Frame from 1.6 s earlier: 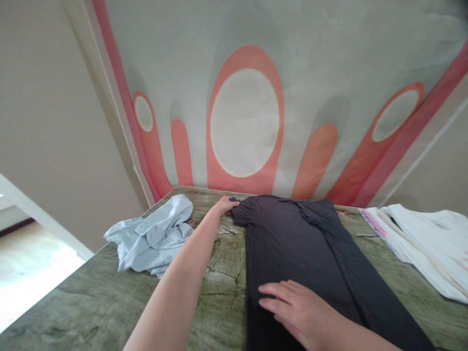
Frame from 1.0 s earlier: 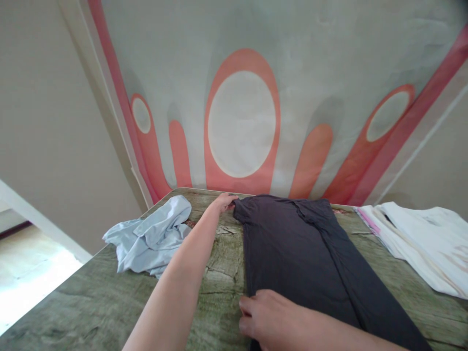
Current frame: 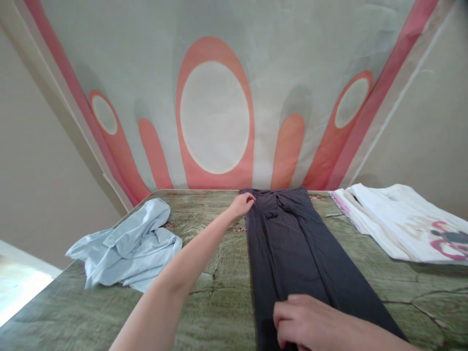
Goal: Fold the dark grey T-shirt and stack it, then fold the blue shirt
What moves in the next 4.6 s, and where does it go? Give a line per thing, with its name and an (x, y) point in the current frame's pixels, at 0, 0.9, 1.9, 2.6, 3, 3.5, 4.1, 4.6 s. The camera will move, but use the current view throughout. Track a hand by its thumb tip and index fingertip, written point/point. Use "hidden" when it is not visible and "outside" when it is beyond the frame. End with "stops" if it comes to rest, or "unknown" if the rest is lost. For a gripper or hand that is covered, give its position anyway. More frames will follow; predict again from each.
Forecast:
dark grey T-shirt: (294, 250) (297, 259) (284, 240) stops
left hand: (254, 202)/(257, 201) (276, 251)/(273, 230) (247, 211)/(249, 210) (248, 188)/(249, 187) (252, 179)/(252, 181) (247, 185)/(249, 185) (262, 193)/(263, 187) (273, 211)/(276, 208)
right hand: (296, 340)/(286, 349) (278, 214)/(270, 210) (268, 192)/(270, 191) (279, 197)/(278, 192) (280, 193)/(279, 188) (283, 194)/(282, 189) stops

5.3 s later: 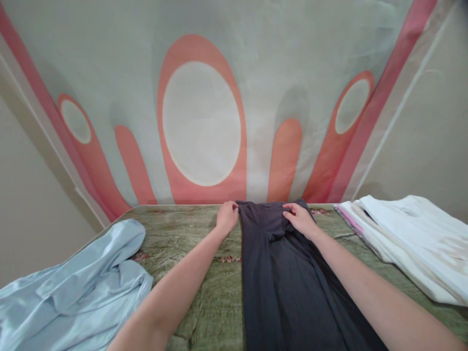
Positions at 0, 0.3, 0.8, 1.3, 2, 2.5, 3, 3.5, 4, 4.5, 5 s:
dark grey T-shirt: (290, 273) (288, 271) (289, 261) (290, 261) (291, 268) (289, 277) (290, 277) (288, 281) stops
left hand: (237, 210)/(239, 208) (239, 205)/(236, 212) (237, 202)/(238, 205) (236, 204)/(235, 206) (239, 204)/(237, 203) (269, 219)/(263, 212) (272, 238)/(266, 224) (264, 237)/(265, 228) (262, 228)/(265, 229) (265, 236)/(265, 225) (283, 250)/(280, 233)
right hand: (284, 213)/(282, 208) (283, 213)/(280, 205) (243, 285)/(244, 281) (239, 277)/(237, 270) (244, 261)/(238, 241) (289, 239)/(278, 235) (281, 226)/(276, 228) (279, 225)/(282, 230) (276, 227)/(278, 230) (287, 243)/(289, 245) (303, 218)/(298, 217)

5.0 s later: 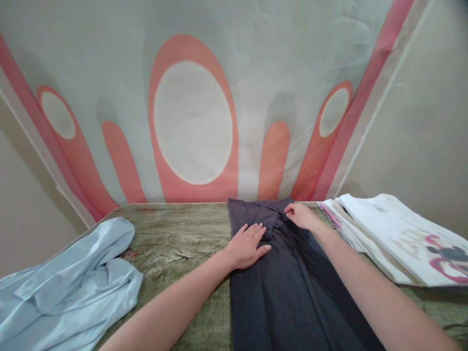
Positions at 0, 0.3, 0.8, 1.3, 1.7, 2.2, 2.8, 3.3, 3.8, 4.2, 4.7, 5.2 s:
dark grey T-shirt: (276, 273) (276, 271) (276, 269) (275, 269) (276, 267) (276, 268) (278, 273) (283, 291) (270, 300) (276, 306) (277, 314) (280, 315)
right hand: (289, 215)/(285, 215) (284, 217)/(282, 219) (286, 235)/(277, 237) (281, 211)/(279, 211) (270, 214)/(274, 213) (272, 210)/(272, 207) (287, 235)/(279, 223) (304, 265)/(299, 245) (299, 278)/(295, 255) (310, 294)/(302, 280) outside outside

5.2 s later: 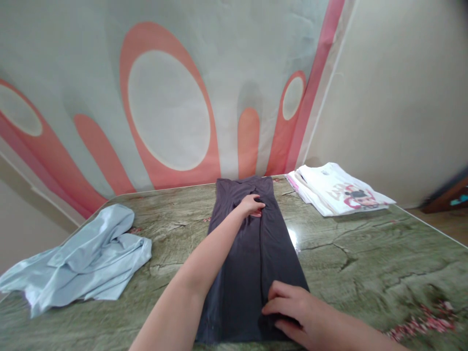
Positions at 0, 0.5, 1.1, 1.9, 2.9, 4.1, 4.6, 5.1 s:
dark grey T-shirt: (250, 242) (248, 245) (249, 241) (250, 240) (247, 239) (237, 236) stops
left hand: (266, 205)/(261, 196) (263, 221)/(258, 209) (277, 295)/(289, 271) (285, 317)/(297, 285) (263, 203)/(259, 194) (268, 259)/(273, 261) (272, 241)/(285, 242) (276, 259)/(270, 253)
right hand: (281, 323)/(263, 318) (285, 329)/(271, 333) (285, 223)/(280, 222) (272, 191)/(274, 193) (276, 215)/(275, 207) (264, 345)/(242, 304) unknown

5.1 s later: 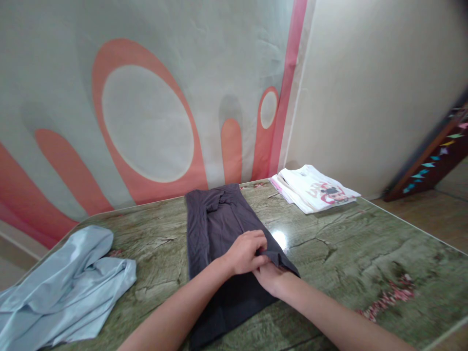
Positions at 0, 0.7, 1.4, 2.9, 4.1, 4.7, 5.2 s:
left hand: (268, 261)/(262, 256) (274, 271)/(273, 267) (276, 281)/(282, 279) (260, 234)/(258, 245) (239, 196)/(248, 197) (239, 196)/(245, 195) (240, 193)/(244, 193)
right hand: (246, 262)/(245, 256) (299, 288)/(299, 279) (303, 272)/(287, 264) (240, 226)/(244, 227) stops

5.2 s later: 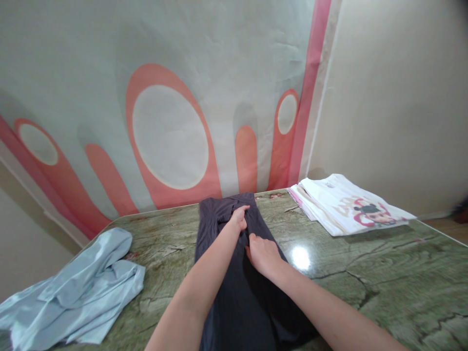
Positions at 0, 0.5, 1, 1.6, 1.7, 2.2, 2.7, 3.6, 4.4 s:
dark grey T-shirt: (241, 259) (240, 259) (239, 259) (243, 260) (239, 261) (239, 263) (234, 265) (238, 264) (233, 265)
left hand: (252, 205)/(256, 205) (257, 237)/(257, 227) (263, 263)/(259, 244) unknown
right hand: (250, 246)/(252, 244) (269, 224)/(264, 220) (261, 221)/(258, 212) (261, 215)/(263, 207) (261, 225)/(258, 215) (273, 250)/(270, 234) (262, 259)/(257, 243) (210, 269)/(212, 252) (220, 241)/(222, 239)

